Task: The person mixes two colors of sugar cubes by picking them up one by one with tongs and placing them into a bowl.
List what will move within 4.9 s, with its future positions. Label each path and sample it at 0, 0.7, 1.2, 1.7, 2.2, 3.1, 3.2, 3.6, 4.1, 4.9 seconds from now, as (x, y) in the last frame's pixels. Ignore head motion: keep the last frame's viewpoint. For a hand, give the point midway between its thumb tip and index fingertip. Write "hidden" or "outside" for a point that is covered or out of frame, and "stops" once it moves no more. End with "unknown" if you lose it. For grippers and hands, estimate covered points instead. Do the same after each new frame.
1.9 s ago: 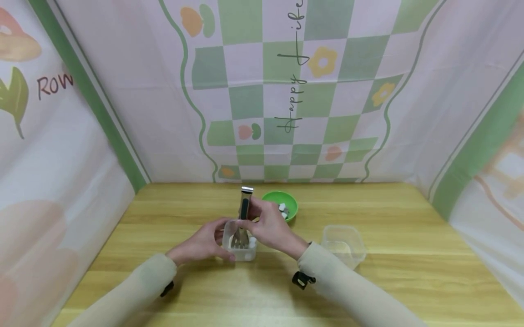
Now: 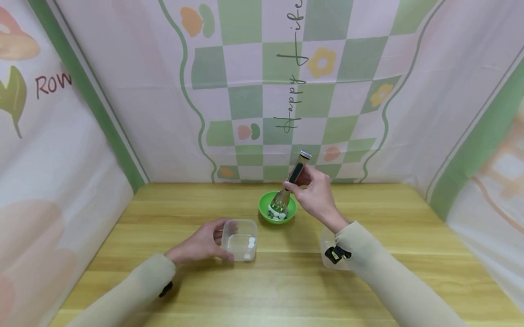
metal tongs with black grips: (292, 183) (267, 192) (248, 209) (247, 213) (246, 212) (243, 213) (244, 213) (246, 214) (253, 202) (282, 182)
white sugar cube: (252, 240) (252, 240) (252, 240) hidden hidden hidden hidden hidden (243, 228) (266, 208)
right hand: (298, 180) (273, 194) (255, 212) (252, 215) (252, 215) (249, 214) (249, 214) (251, 215) (257, 202) (286, 183)

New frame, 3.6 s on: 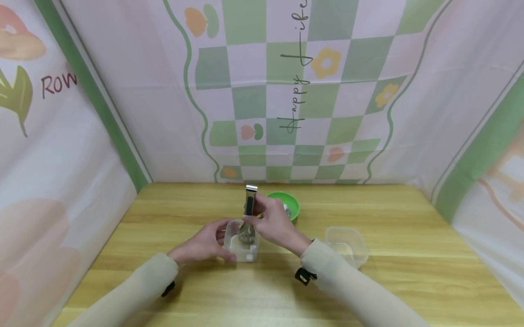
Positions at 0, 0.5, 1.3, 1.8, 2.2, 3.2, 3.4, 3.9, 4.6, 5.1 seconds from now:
metal tongs with black grips: (249, 214) (256, 202) (285, 182) (295, 180) (295, 181) (255, 207) (249, 215) stops
white sugar cube: hidden (245, 228) (269, 209) (280, 213) (280, 213) hidden hidden hidden hidden hidden
right hand: (254, 215) (260, 203) (289, 183) (301, 181) (301, 181) (260, 210) (255, 217) (252, 222) stops

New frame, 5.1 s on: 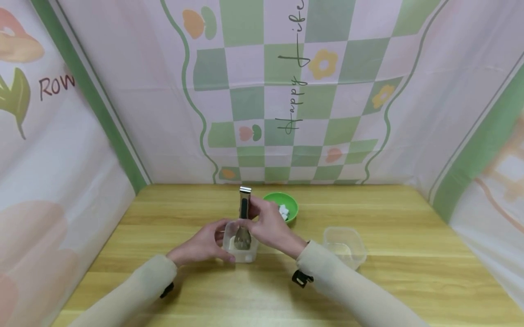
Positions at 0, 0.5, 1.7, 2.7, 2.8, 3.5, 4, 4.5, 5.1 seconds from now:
metal tongs with black grips: (244, 218) (249, 213) (298, 177) (300, 179) (296, 180) (257, 204) (246, 217) stops
white sugar cube: hidden (242, 240) (282, 204) hidden hidden hidden hidden hidden hidden
right hand: (249, 219) (254, 213) (303, 176) (306, 179) (302, 181) (262, 206) (250, 222) stops

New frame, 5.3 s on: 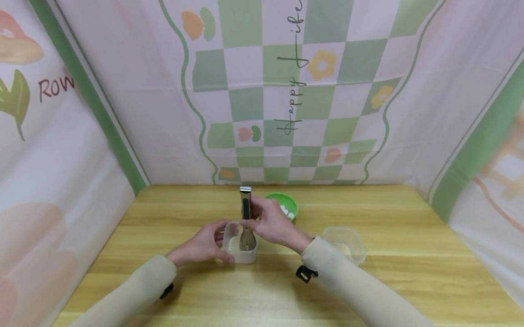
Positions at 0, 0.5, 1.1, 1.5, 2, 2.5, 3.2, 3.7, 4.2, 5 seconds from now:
metal tongs with black grips: (246, 218) (249, 216) (261, 202) (277, 186) (290, 182) (292, 183) (293, 192) (303, 197) (310, 206) (322, 210)
white sugar cube: hidden (246, 245) (248, 232) (257, 215) (277, 208) hidden hidden hidden hidden hidden
right hand: (252, 220) (254, 218) (266, 203) (282, 188) (296, 182) (298, 183) (299, 191) (308, 199) (314, 208) (326, 210)

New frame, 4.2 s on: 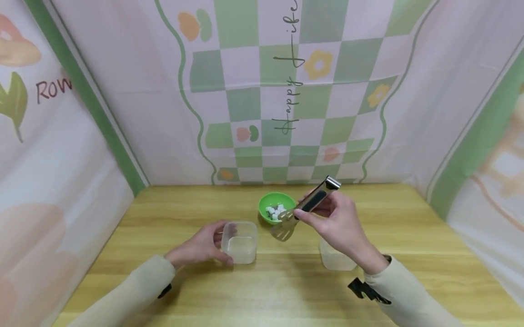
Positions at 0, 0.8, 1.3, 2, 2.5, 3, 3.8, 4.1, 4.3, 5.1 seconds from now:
metal tongs with black grips: (307, 205) (319, 209) (324, 211) (328, 210) (329, 208) (329, 210) (332, 220) (333, 222) (331, 220) (337, 207)
left hand: (246, 243) (242, 239) (223, 217) (232, 222) stops
right hand: (311, 207) (324, 208) (328, 211) (331, 209) (335, 209) (344, 204) (341, 220) (345, 218) (352, 218) (360, 219)

